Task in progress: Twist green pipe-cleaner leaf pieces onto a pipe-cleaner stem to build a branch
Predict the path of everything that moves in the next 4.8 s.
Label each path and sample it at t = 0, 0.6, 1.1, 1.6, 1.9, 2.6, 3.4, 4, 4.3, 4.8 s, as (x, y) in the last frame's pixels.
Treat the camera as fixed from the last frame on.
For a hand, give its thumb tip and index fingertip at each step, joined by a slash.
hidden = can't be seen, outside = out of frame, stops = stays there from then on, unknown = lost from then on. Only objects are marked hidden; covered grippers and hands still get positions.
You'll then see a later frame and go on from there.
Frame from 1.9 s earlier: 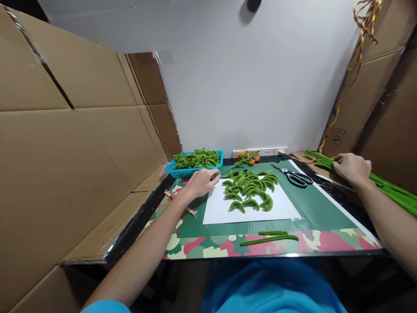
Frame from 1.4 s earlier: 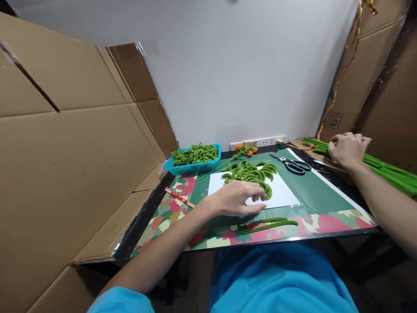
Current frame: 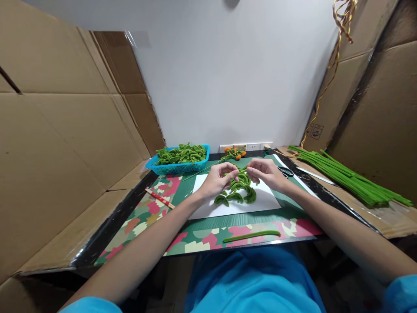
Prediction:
left hand: (242, 171)/(238, 173) (243, 170)/(239, 173) (239, 168)/(236, 172) (243, 172)/(239, 176) (240, 168)/(238, 173) (243, 170)/(240, 174) (246, 176)/(243, 180) (248, 177)/(241, 181) (247, 176)/(242, 181) (248, 180)/(243, 179)
right hand: (246, 170)/(248, 175) (247, 167)/(249, 175) (251, 160)/(253, 171) (249, 160)/(254, 172) (251, 158)/(255, 171) (249, 160)/(253, 172) (247, 163)/(249, 172) (248, 162)/(248, 171) (248, 161)/(246, 169) (246, 165)/(244, 167)

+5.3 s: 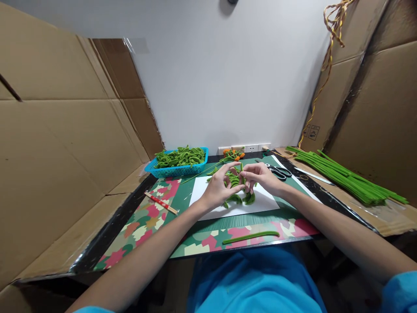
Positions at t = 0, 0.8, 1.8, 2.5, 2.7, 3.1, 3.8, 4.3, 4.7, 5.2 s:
left hand: (245, 186)/(241, 164) (245, 189)/(244, 169) (242, 175)/(239, 175) (242, 176)/(239, 175) (244, 177)/(240, 178) (242, 174)/(238, 176) (240, 173)/(238, 175) (241, 176)/(240, 177) (241, 176)/(239, 179) (242, 176)/(237, 181)
right hand: (241, 174)/(240, 179) (240, 178)/(243, 177) (239, 180)/(237, 183) (240, 174)/(238, 168) (240, 175)/(236, 168) (240, 174)/(237, 170) (242, 178)/(236, 173) (242, 179)/(236, 174) (241, 179)/(240, 177) (243, 179)/(241, 179)

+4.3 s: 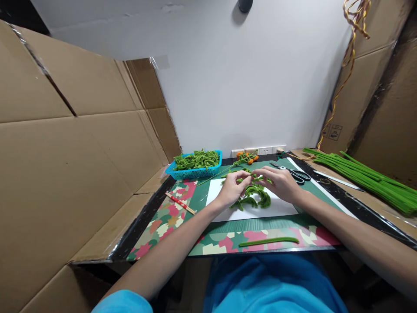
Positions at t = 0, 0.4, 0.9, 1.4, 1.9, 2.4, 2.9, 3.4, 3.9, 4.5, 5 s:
right hand: (257, 181)/(250, 175) (256, 180)/(255, 178) (258, 180)/(256, 180) (258, 180)/(257, 180) (258, 181)/(257, 182) (259, 179)/(257, 180) (256, 177)/(259, 179) (256, 175)/(257, 182) stops

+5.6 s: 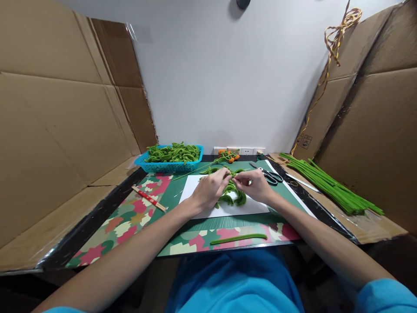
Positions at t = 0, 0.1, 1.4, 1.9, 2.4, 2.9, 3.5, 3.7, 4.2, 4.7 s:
left hand: (231, 178)/(231, 179) (231, 177)/(231, 179) (237, 176)/(233, 179) (237, 176)/(232, 182) (237, 180)/(232, 182) (236, 180)/(231, 183) (232, 182)/(233, 186) (236, 179)/(230, 182) (231, 183)/(233, 187) (236, 180)/(231, 182)
right hand: (235, 181)/(235, 187) (235, 181)/(235, 187) (238, 180)/(236, 183) (238, 178)/(234, 177) (234, 179)/(236, 182) (235, 183)/(234, 180) (235, 178)/(240, 185) (237, 179)/(236, 181) (235, 179)/(244, 187) (236, 178)/(240, 183)

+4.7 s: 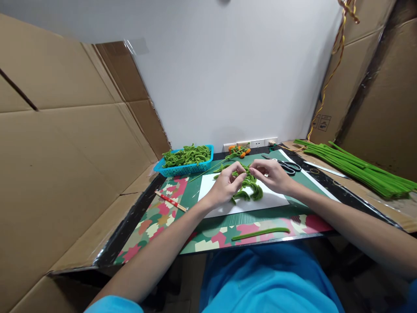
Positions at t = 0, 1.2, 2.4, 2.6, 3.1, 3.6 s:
left hand: (248, 174)/(243, 177) (250, 173)/(243, 177) (251, 176)/(249, 183) (252, 178)/(250, 183) (253, 176)/(251, 181) (256, 175)/(253, 173)

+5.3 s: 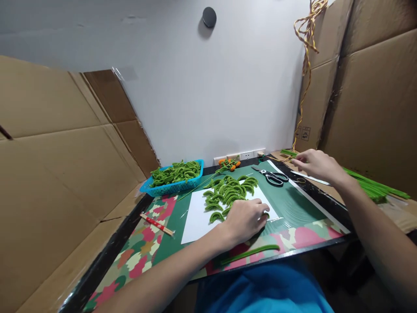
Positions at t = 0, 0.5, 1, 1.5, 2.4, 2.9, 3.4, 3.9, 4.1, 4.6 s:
long green pipe cleaner: hidden hidden hidden hidden (239, 169) (236, 169) (234, 171) (233, 157) stops
left hand: (265, 216)/(266, 217) (262, 207)/(260, 199) (222, 187)/(224, 189) (219, 187)/(221, 191) (225, 184)/(226, 176) (221, 184)/(220, 172) (219, 182)/(219, 183) (216, 176)/(216, 188) (225, 180)/(227, 190) (242, 190)/(243, 193)
right hand: (297, 162)/(300, 167) (327, 163)/(326, 161) (322, 164)/(325, 163) (320, 163)/(322, 167) (253, 159)/(257, 162) (256, 165)/(254, 166) (255, 167)/(254, 169) (240, 172)/(234, 182) (238, 171)/(226, 179) (237, 170)/(222, 174)

